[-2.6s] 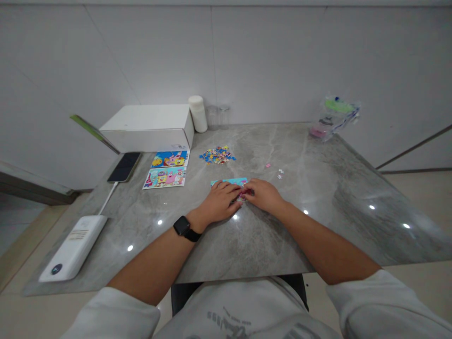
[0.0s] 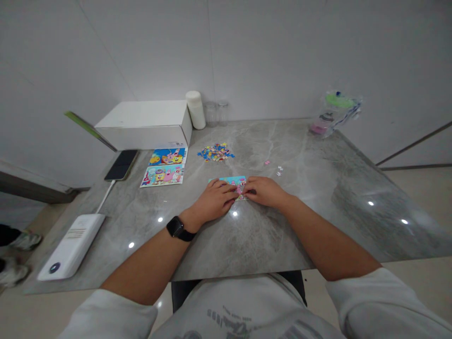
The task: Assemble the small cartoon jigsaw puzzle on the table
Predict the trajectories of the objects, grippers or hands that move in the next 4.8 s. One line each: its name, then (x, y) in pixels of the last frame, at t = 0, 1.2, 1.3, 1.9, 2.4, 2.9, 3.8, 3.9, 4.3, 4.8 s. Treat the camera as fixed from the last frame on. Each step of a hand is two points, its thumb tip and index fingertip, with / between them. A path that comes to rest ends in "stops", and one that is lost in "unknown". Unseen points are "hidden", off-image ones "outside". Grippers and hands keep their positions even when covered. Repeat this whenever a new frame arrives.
white patterned puzzle piece: (279, 173) (279, 174) (279, 174) (253, 179) (249, 179) (252, 179) (246, 184) stops
left hand: (234, 201)/(242, 197) (227, 188)/(230, 180) unknown
right hand: (245, 195)/(242, 197) (282, 173)/(280, 172) (281, 175)/(279, 174) (254, 181)/(253, 179) (250, 181)/(252, 179) (251, 179)/(255, 176) (246, 186)/(247, 184) (246, 186)/(246, 183) stops

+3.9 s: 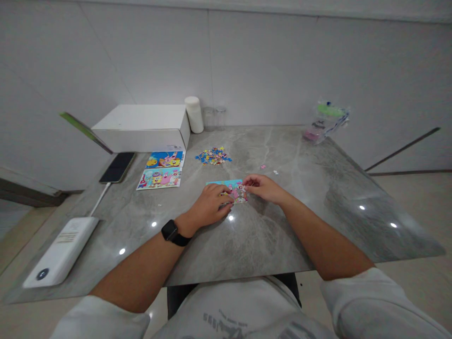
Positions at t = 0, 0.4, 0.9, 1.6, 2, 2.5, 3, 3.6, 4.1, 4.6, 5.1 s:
left hand: (231, 206)/(234, 203) (227, 197)/(229, 194) (232, 208)/(238, 201) stops

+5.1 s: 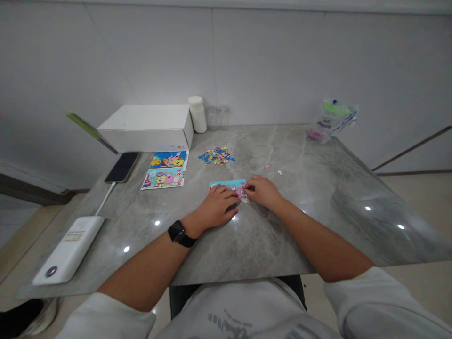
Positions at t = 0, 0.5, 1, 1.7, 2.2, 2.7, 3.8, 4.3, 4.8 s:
white patterned puzzle piece: (280, 172) (279, 174) (279, 175) (253, 186) (245, 191) (244, 192) (246, 194) hidden hidden
left hand: (239, 211)/(243, 204) (238, 211)/(242, 204) (231, 196)/(233, 191) (236, 204)/(240, 199) (239, 211)/(243, 205) (240, 213)/(244, 205) (241, 213)/(244, 206) (245, 214)/(248, 201) (247, 216)/(249, 200)
right hand: (246, 190)/(245, 191) (269, 171)/(266, 169) (279, 175)/(278, 175) (252, 187)/(253, 185) (247, 194)/(245, 194) (247, 194)/(243, 193) (251, 187)/(249, 187) (268, 170)/(264, 168) (273, 174)/(269, 173)

